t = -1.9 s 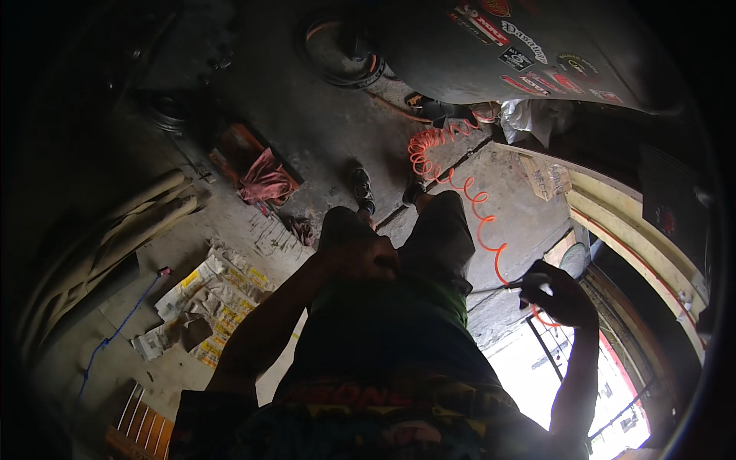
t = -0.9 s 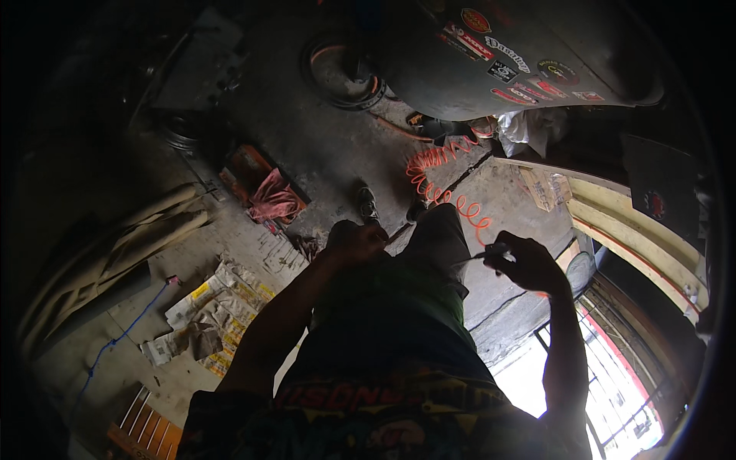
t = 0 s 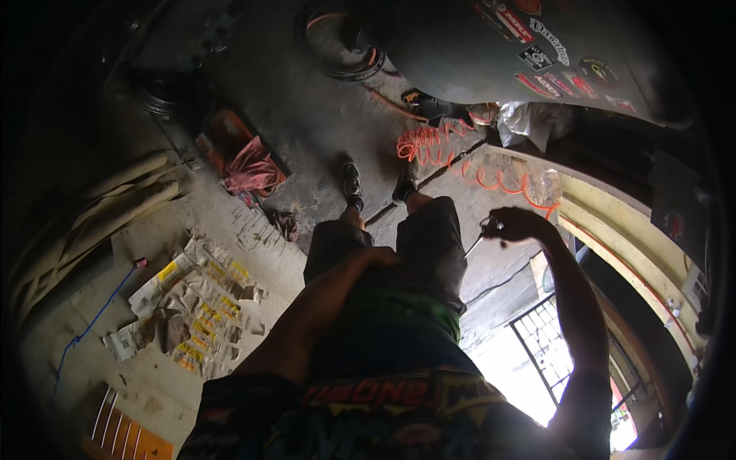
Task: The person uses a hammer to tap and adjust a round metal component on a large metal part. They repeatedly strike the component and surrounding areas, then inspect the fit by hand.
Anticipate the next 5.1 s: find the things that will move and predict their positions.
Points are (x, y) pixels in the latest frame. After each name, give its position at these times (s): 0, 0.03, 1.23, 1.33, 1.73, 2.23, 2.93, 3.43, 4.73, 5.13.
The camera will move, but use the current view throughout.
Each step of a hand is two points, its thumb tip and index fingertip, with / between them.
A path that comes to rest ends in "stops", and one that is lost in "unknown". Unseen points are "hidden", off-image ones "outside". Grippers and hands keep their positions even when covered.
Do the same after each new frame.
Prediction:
air blow gun with orange coiled hose: (490, 229) (488, 230) (422, 219) (426, 218) (409, 209) (387, 201) (560, 193) (591, 162) (572, 205) (474, 213)
left hand: (403, 261)/(396, 262) (402, 262)/(395, 262) (277, 243)/(276, 245) (283, 259)/(282, 260) (310, 241)/(310, 242) (317, 241)/(310, 242) (286, 224)/(285, 223) (292, 212)/(290, 213) (290, 207)/(287, 211) (297, 217)/(292, 216)
right hand: (476, 239)/(486, 236) (481, 242)/(490, 242) (404, 234)/(417, 229) (412, 235)/(424, 229) (403, 219)/(419, 221) (392, 219)/(392, 208) (590, 169)/(523, 142) (618, 167)/(576, 142) (606, 194)/(574, 168) (473, 219)/(482, 205)

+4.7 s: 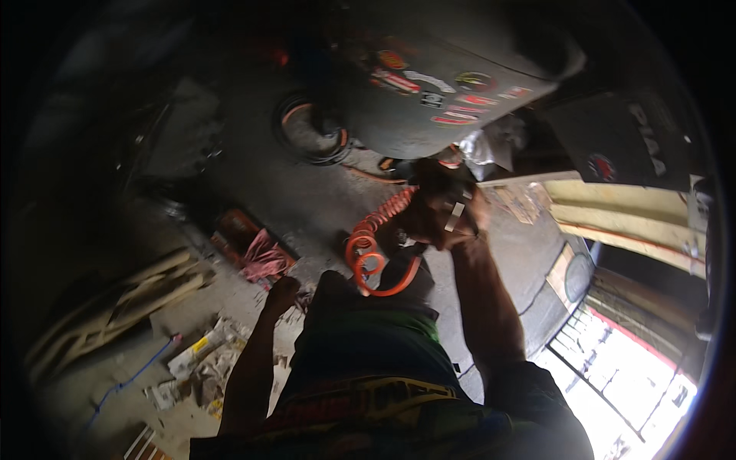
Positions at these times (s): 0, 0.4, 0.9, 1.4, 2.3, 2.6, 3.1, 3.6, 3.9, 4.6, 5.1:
air blow gun with orange coiled hose: (451, 213) (438, 251) (457, 235) (428, 261) (457, 223) (668, 229) hidden hidden hidden hidden hidden
left hand: (296, 284)/(295, 288) (302, 291)/(299, 292) (307, 287)/(303, 287) (304, 290)/(299, 289) (323, 257)/(318, 254) (298, 261)/(298, 259) (331, 248)/(329, 251) (247, 228)/(249, 229) (218, 207)/(221, 212) (187, 179)/(194, 187) (228, 202)/(235, 210)
right hand: (486, 187)/(436, 185) (439, 257)/(444, 242) (489, 224)/(424, 227) (419, 275)/(429, 256) (442, 233)/(443, 224) (669, 222)/(662, 215) (648, 176)/(652, 172) (374, 176)/(378, 174) (288, 112)/(296, 113) (140, 134)/(136, 124) (146, 147)/(135, 140)

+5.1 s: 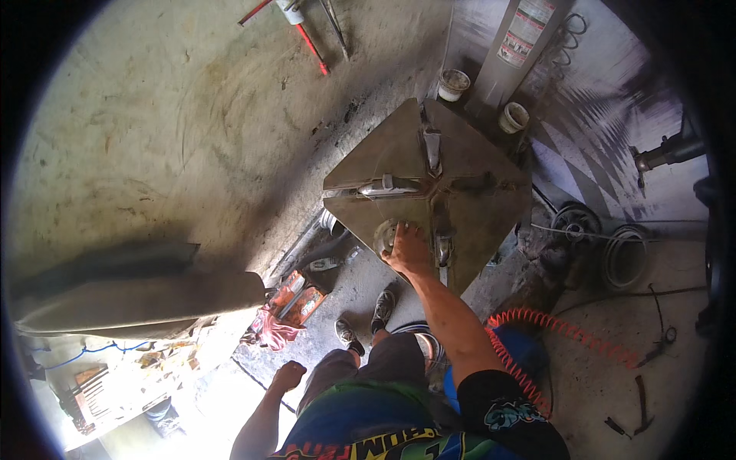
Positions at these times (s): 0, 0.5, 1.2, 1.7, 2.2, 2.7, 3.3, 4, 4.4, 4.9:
round metal pulley: (391, 238) (446, 291) (479, 336) (484, 325) (483, 326) (482, 326) (485, 328) (473, 319) stops
left hand: (305, 372)/(301, 370) (319, 321)/(314, 319) (328, 310)/(319, 307) (330, 301)/(325, 297) (329, 296)/(321, 289) (331, 296)/(324, 290) (333, 297)/(327, 293) (373, 288)/(370, 284) (366, 293)/(362, 290) (351, 296)/(344, 292)
right hand: (385, 252)/(403, 222) (437, 303)/(465, 280) (474, 339)/(494, 334) (478, 327)/(499, 322) (480, 327)/(499, 324) (478, 328)/(495, 323) (480, 328)/(495, 326) (464, 321)/(492, 315) stops

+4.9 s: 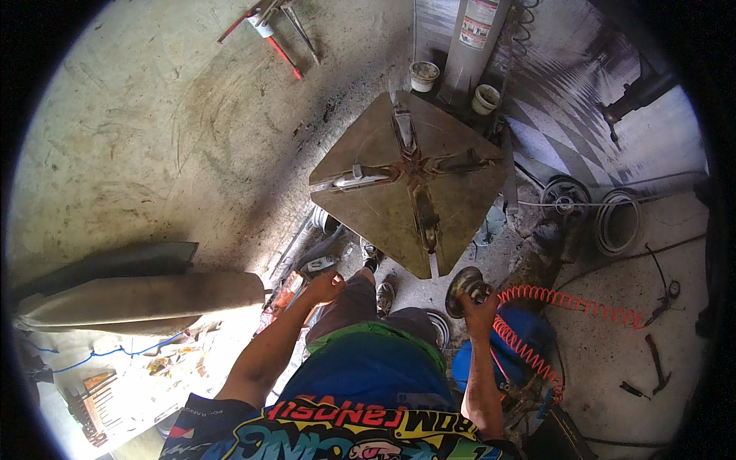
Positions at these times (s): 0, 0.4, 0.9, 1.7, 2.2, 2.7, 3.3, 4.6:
round metal pulley: (467, 291) (465, 289) (464, 290) (466, 289) (464, 289) (463, 290) (386, 247) (390, 229)
left hand: (345, 284)/(339, 281) (343, 289)/(336, 288) (342, 290)/(335, 287) (341, 288)/(335, 286) (339, 287)/(332, 285) (340, 287)/(334, 285) (331, 300)/(325, 296) (324, 281)/(321, 280)
right hand: (461, 294)/(487, 286) (460, 292)/(486, 283) (459, 293)/(485, 285) (459, 291)/(485, 283) (458, 292)/(484, 284) (458, 293)/(487, 287) (382, 262)/(405, 233) (525, 283)/(531, 280)

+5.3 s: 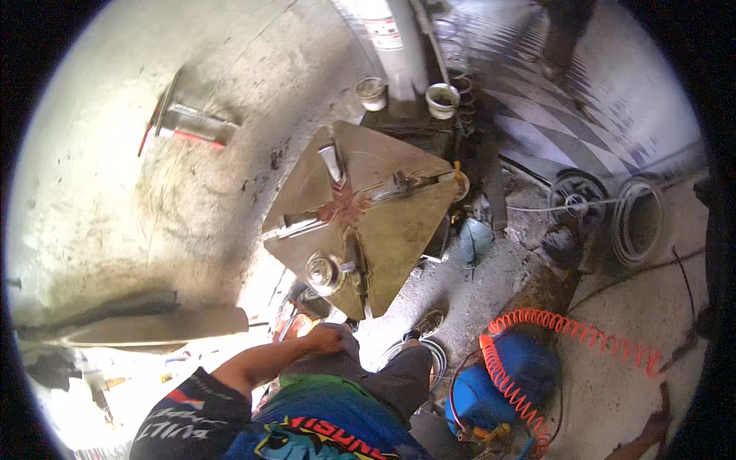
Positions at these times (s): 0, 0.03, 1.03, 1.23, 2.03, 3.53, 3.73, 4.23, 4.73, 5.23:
claw hammer: (664, 405) (664, 405) (396, 327) (336, 271) (299, 230) (298, 230) (298, 231) (298, 231) stops
left hand: (338, 348)/(332, 343) (351, 352)/(347, 345) (377, 404)/(380, 407) (368, 406)/(372, 408) (359, 405)/(364, 406) (360, 402)/(365, 402) (360, 402)/(365, 402) (360, 403)/(365, 403) (366, 396)/(369, 395) (359, 395)/(360, 396)
right hand: (654, 374)/(656, 379) (655, 376)/(657, 381) (437, 317)/(435, 317) (381, 268)/(382, 273) (347, 233)/(351, 238) (350, 232)/(351, 238) (348, 233)/(351, 237) (348, 233)/(348, 238) (351, 229)/(353, 234) (344, 230)/(346, 236)

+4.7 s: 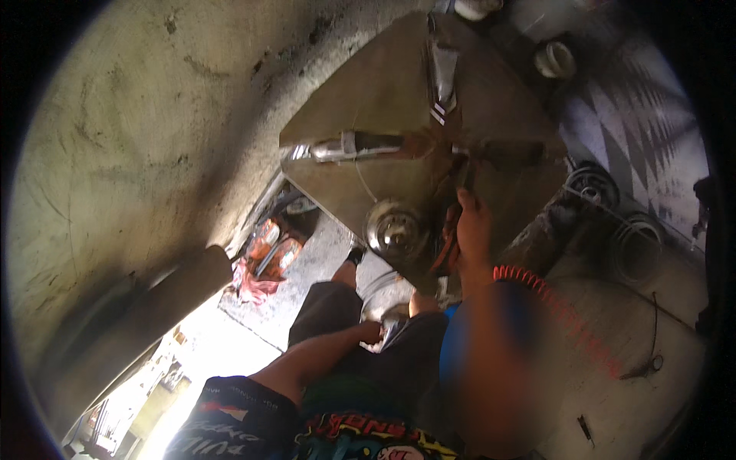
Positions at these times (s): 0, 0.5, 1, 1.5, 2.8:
right hand: (463, 189)/(457, 192) (453, 187)/(446, 192) (447, 186)/(442, 191) (452, 188)/(449, 195) (446, 187)/(445, 188)

